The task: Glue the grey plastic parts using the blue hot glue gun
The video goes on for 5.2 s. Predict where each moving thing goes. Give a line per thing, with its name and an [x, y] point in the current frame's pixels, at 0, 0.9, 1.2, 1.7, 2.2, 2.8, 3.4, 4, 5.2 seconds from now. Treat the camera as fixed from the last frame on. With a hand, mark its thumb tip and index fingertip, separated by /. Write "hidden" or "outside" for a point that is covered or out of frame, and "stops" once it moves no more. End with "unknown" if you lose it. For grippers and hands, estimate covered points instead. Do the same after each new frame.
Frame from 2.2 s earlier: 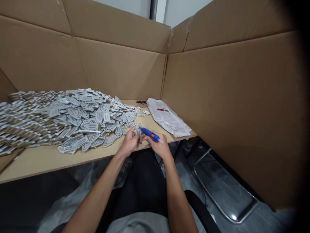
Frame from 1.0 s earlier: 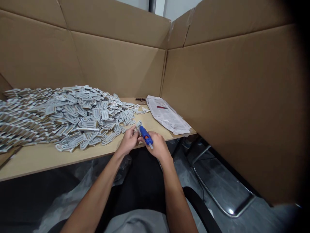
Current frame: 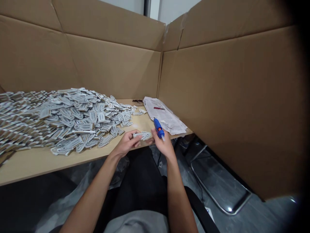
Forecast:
blue hot glue gun: [159, 128] [165, 125] [161, 126] [158, 129] [152, 135] [151, 136] [149, 137] [147, 132] [161, 128]
grey plastic part: [144, 136] [141, 132] [143, 133] [139, 129] [137, 134] [137, 135] [137, 135] [137, 135] [143, 149]
left hand: [144, 137]/[142, 139] [143, 133]/[143, 135] [141, 133]/[142, 134] [140, 131]/[133, 130] [138, 131]/[136, 135] [138, 132]/[136, 136] [139, 132]/[137, 135] [139, 131]/[138, 135] [147, 146]/[147, 151]
right hand: [152, 129]/[153, 135] [159, 127]/[150, 134] [154, 127]/[151, 132] [152, 132]/[152, 133] [148, 139]/[151, 143] [146, 140]/[145, 142] [143, 140]/[149, 144] [145, 135]/[148, 137] [155, 130]/[153, 141]

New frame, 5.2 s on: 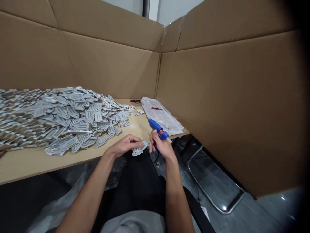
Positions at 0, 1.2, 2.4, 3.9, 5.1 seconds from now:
blue hot glue gun: [158, 128] [149, 132] [153, 131] [162, 129] [162, 130]
grey plastic part: [140, 149] [137, 131] [134, 129] hidden hidden
left hand: [144, 146]/[144, 152] [138, 131]/[136, 135] [136, 131]/[135, 132] [140, 122]/[136, 122] [142, 115]/[143, 112]
right hand: [152, 130]/[150, 141] [141, 136]/[145, 137] [143, 136]/[148, 138] [154, 127]/[154, 133] [156, 129]/[155, 131]

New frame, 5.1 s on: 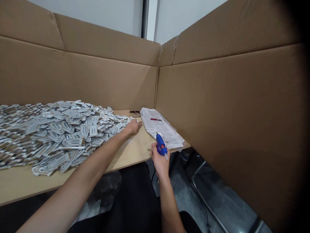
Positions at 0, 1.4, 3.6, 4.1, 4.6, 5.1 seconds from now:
blue hot glue gun: [161, 144] [158, 144] [165, 144] [154, 144] [149, 146] [155, 144]
grey plastic part: [139, 123] [137, 145] [138, 132] [129, 145] [133, 148] [134, 149]
left hand: [142, 126]/[142, 123] [137, 147]/[136, 140] [138, 134]/[138, 133] [129, 141]/[130, 142] [136, 152]/[135, 150] [136, 152]/[136, 155]
right hand: [154, 143]/[154, 145] [152, 145]/[153, 148] [156, 142]/[156, 144] [145, 145]/[146, 146] [143, 148]/[143, 150] [150, 144]/[150, 148]

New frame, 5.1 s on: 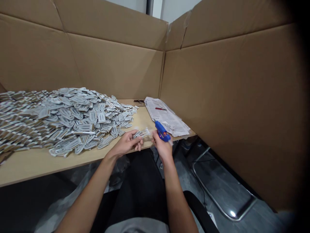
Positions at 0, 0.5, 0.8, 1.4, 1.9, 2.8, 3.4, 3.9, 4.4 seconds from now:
blue hot glue gun: [162, 131] [161, 132] [160, 131] [153, 133] [155, 132] [151, 137] [151, 138] [150, 138] [148, 139]
left hand: [144, 138]/[143, 141] [144, 137]/[141, 142] [144, 138]/[141, 142] [144, 137]/[142, 141] [139, 131]/[136, 133] [142, 136]/[140, 132] [141, 137]/[140, 129] [141, 137]/[141, 129] [141, 137]/[142, 132]
right hand: [156, 131]/[156, 134] [155, 132]/[155, 135] [151, 131]/[151, 134] [147, 134]/[147, 139] [149, 132]/[150, 137] [145, 139]/[151, 145] [143, 140]/[150, 146] [143, 140]/[148, 146] [141, 141]/[146, 145]

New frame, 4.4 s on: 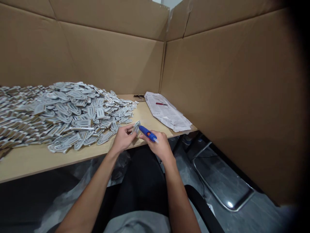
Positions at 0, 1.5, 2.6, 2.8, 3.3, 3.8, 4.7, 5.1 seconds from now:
blue hot glue gun: [148, 134] [167, 124] [164, 125] [166, 123] [164, 124] [156, 129] [150, 133] [149, 135]
grey plastic part: [136, 127] [143, 134] [144, 137] [142, 134] [144, 137] [137, 129] [136, 133] [136, 133]
left hand: [141, 132]/[142, 127] [145, 135]/[143, 135] [146, 140]/[144, 139] [145, 137]/[142, 138] [145, 139]/[144, 138] [140, 128]/[138, 128] [138, 130]/[135, 135] [139, 131]/[137, 136]
right hand: [142, 136]/[146, 140] [159, 124]/[155, 134] [157, 124]/[153, 131] [159, 125]/[152, 135] [158, 125]/[151, 132] [150, 131]/[150, 133] [146, 137]/[146, 140] [143, 140]/[148, 143]

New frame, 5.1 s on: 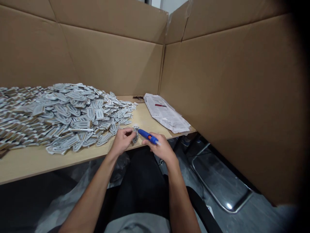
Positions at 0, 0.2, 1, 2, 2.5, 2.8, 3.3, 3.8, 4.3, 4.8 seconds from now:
blue hot glue gun: [148, 137] [146, 138] [164, 125] [158, 130] [163, 125] [158, 129] [158, 128] [161, 127] [160, 127] [158, 130]
grey plastic part: [135, 135] [136, 134] [140, 145] stops
left hand: [139, 133]/[137, 138] [138, 132]/[135, 138] [146, 142]/[145, 148] [147, 144]/[144, 150] stops
right hand: [142, 142]/[147, 144] [141, 142]/[146, 144] [159, 127]/[151, 136] [152, 131]/[154, 135] [158, 127]/[151, 136] [151, 130]/[153, 135] [152, 128]/[148, 133] [157, 129]/[153, 140] [153, 128]/[150, 134] [151, 132]/[151, 138]

